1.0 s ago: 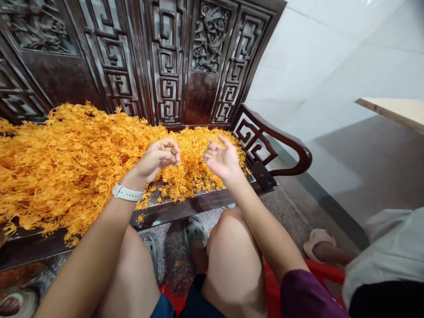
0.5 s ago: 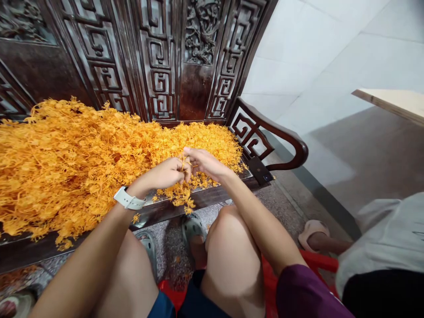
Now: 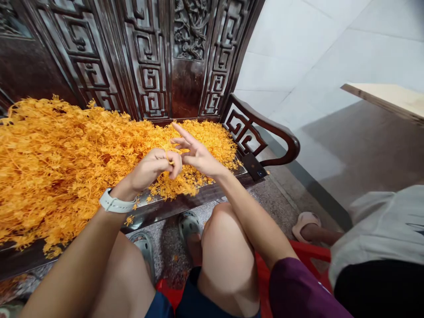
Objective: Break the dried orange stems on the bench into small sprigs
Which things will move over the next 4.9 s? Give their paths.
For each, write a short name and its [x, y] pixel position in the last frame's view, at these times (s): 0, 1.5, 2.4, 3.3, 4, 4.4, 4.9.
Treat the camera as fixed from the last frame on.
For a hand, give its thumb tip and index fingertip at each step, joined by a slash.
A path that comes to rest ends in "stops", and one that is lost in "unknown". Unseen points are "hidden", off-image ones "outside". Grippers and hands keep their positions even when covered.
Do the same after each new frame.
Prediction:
dried orange branching stem: [174, 173] [176, 129] [175, 155] [152, 128] [181, 153] [177, 157] [175, 155]
left hand: [176, 169]/[176, 177] [179, 141]/[176, 147] [180, 141]/[180, 141] [145, 133]/[140, 135] [180, 149]/[181, 150] [180, 141]/[175, 149] [177, 141]/[173, 150]
right hand: [179, 162]/[171, 127] [178, 144]/[182, 144] [172, 151]/[183, 159] [206, 117]/[195, 125] [180, 142]/[184, 156] [178, 141]/[187, 152] [178, 138]/[188, 155]

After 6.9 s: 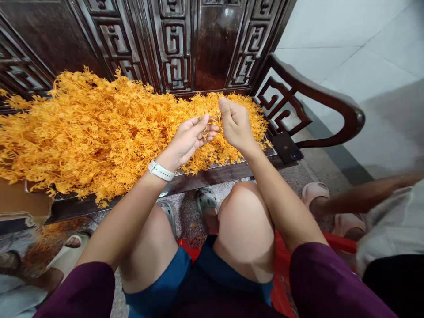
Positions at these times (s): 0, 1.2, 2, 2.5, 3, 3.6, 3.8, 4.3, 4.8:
dried orange branching stem: [211, 131] [206, 131] [210, 139] [216, 147] [204, 144] [219, 133] [211, 147] [187, 136] [181, 114]
left hand: [211, 112]/[212, 120] [211, 123]/[204, 124] [218, 121]/[211, 128] [220, 130]/[209, 135] [221, 131]/[218, 134] [227, 121]/[209, 143] [216, 117]/[199, 143] [175, 86]/[187, 112] [159, 92]/[178, 91]
right hand: [220, 99]/[222, 120] [212, 100]/[213, 124] [240, 94]/[232, 107] [233, 100]/[233, 127] [235, 97]/[229, 110] [225, 103]/[225, 117] [222, 107]/[223, 120] [243, 92]/[239, 103] [195, 131]/[198, 132]

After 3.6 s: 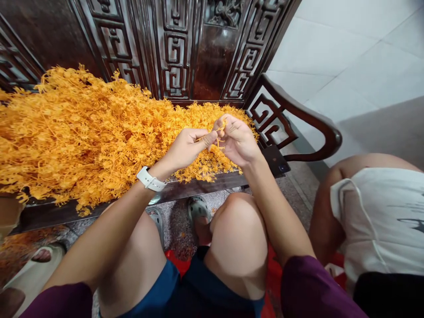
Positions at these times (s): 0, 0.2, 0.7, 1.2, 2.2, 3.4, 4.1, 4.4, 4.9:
dried orange branching stem: [216, 143] [208, 158] [184, 144] [179, 122] [178, 112] [206, 131] [211, 132] [201, 136] [192, 125]
left hand: [224, 133]/[205, 152] [215, 129]/[195, 152] [175, 95]/[186, 121] [158, 98]/[177, 99] [165, 95]/[182, 98] [199, 123]/[203, 126] [177, 93]/[187, 116] [210, 123]/[208, 131] [195, 109]/[186, 121]
right hand: [224, 116]/[222, 129] [222, 120]/[221, 132] [239, 106]/[235, 115] [192, 140]/[194, 141] [221, 108]/[222, 116] [227, 117]/[230, 113] [219, 127]/[222, 121] [207, 130]/[208, 123] [204, 133]/[205, 119]

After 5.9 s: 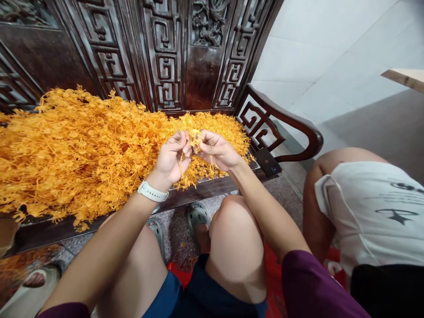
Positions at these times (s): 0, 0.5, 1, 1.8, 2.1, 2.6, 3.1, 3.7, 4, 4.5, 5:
dried orange branching stem: [191, 143] [177, 157] [181, 142] [189, 155] [168, 135] [189, 141] [185, 147] [192, 150] [191, 151] [191, 165] [179, 130]
left hand: [186, 135]/[188, 139] [174, 124]/[175, 136] [185, 127]/[186, 133] [198, 142]/[193, 148] [176, 127]/[172, 132] [193, 136]/[193, 143] [189, 131]/[184, 147] [197, 131]/[192, 144] [195, 132]/[192, 144] [191, 127]/[185, 145] [185, 127]/[189, 132]
right hand: [199, 146]/[201, 146] [222, 158]/[221, 155] [224, 123]/[221, 124] [203, 149]/[201, 149] [212, 139]/[210, 139] [210, 124]/[203, 127] [199, 138]/[200, 133] [197, 145]/[200, 138] [201, 148]/[205, 138] [216, 161]/[216, 150] [227, 123]/[228, 122]

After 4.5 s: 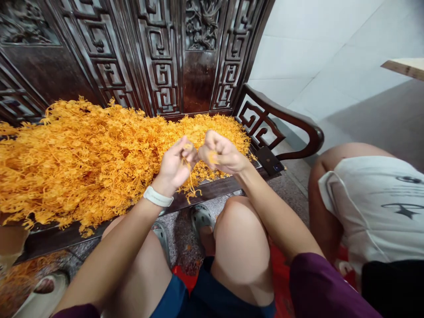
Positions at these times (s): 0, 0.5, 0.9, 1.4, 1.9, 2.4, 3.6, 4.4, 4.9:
dried orange branching stem: [189, 168] [176, 134] [191, 144] [197, 143] [196, 149] [169, 138] [195, 148] [183, 157] [197, 152]
left hand: [188, 131]/[183, 149] [181, 131]/[186, 136] [197, 142]/[192, 155] [201, 139]/[196, 149] [196, 145]/[194, 146] [169, 127]/[171, 131] [198, 141]/[195, 149] [179, 129]/[179, 140] [202, 144]/[198, 159]
right hand: [211, 163]/[212, 152] [223, 125]/[224, 123] [199, 139]/[201, 130] [203, 140]/[203, 132] [199, 148]/[200, 133] [202, 160]/[201, 153] [201, 143]/[200, 144] [215, 141]/[215, 141] [203, 130]/[203, 133]

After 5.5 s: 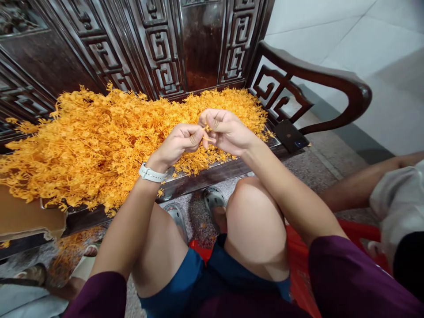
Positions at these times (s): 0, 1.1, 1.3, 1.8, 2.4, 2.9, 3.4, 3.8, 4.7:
dried orange branching stem: [204, 136] [174, 125] [205, 83] hidden hidden hidden hidden hidden hidden
dried orange leafy stem: hidden hidden hidden hidden [173, 121] [165, 123] [186, 97] [226, 86] [207, 71]
left hand: [209, 131]/[204, 147] [143, 98]/[161, 100] [146, 91]/[169, 92] [190, 152]/[192, 148] [177, 115]/[173, 119] [166, 109]/[164, 112] [182, 116]/[177, 108] [184, 135]/[182, 128] [184, 123]/[175, 113]
right hand: [202, 112]/[211, 123] [181, 126]/[182, 123] [216, 88]/[213, 91] [286, 199]/[284, 196] [196, 154]/[192, 138] [184, 114]/[184, 115] [179, 117]/[183, 120] [207, 84]/[207, 94] [196, 78]/[202, 99]

